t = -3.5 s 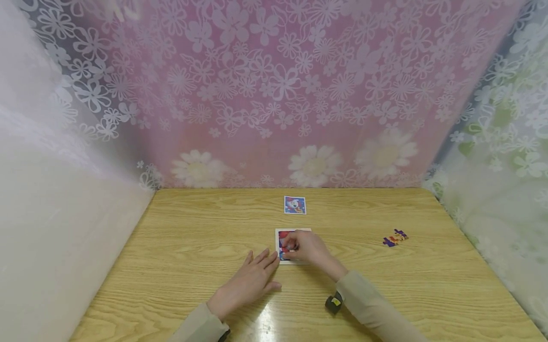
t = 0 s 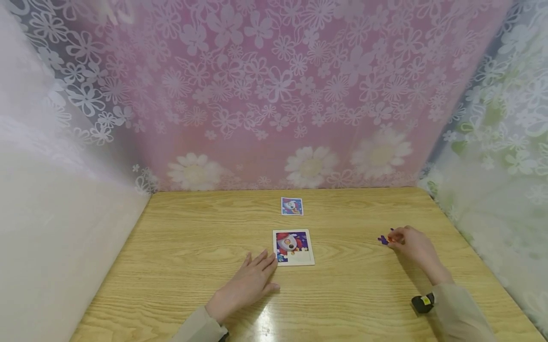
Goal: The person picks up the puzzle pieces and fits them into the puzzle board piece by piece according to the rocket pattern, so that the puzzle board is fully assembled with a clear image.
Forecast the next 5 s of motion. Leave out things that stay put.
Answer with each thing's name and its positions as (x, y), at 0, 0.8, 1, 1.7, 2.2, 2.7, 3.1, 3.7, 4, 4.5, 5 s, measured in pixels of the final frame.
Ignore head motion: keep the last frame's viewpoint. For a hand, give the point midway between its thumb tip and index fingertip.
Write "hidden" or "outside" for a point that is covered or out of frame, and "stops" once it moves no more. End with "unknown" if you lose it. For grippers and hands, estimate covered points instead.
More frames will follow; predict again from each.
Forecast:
purple and red puzzle piece: (385, 239) (376, 236) (367, 232) (349, 228) (326, 234) (305, 242) (295, 251) (292, 255) stops
right hand: (394, 241) (385, 234) (377, 230) (358, 224) (335, 230) (316, 238) (303, 248) (300, 252) (301, 252) (299, 254) (306, 241)

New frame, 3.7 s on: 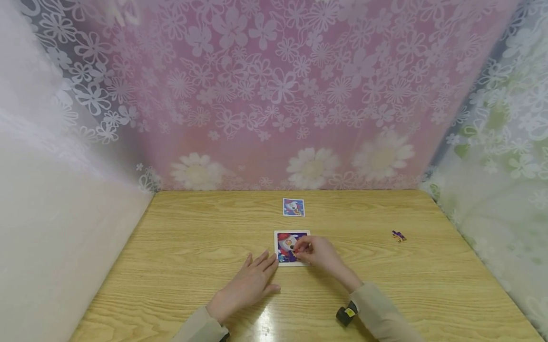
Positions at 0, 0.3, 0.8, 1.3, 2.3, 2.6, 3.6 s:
right hand: (301, 253) (302, 253) (300, 254) (307, 242) (368, 230) (387, 230) (404, 236)

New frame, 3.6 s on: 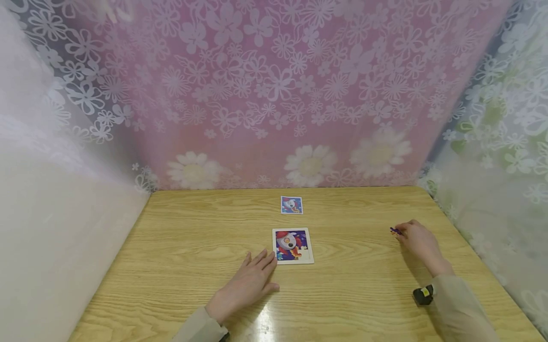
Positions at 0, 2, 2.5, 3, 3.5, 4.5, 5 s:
purple and orange puzzle piece: (396, 231) (365, 224) (351, 233) (335, 240) (320, 243) (304, 251) (302, 251)
right hand: (402, 232) (375, 221) (360, 230) (343, 237) (329, 242) (313, 247) (311, 248)

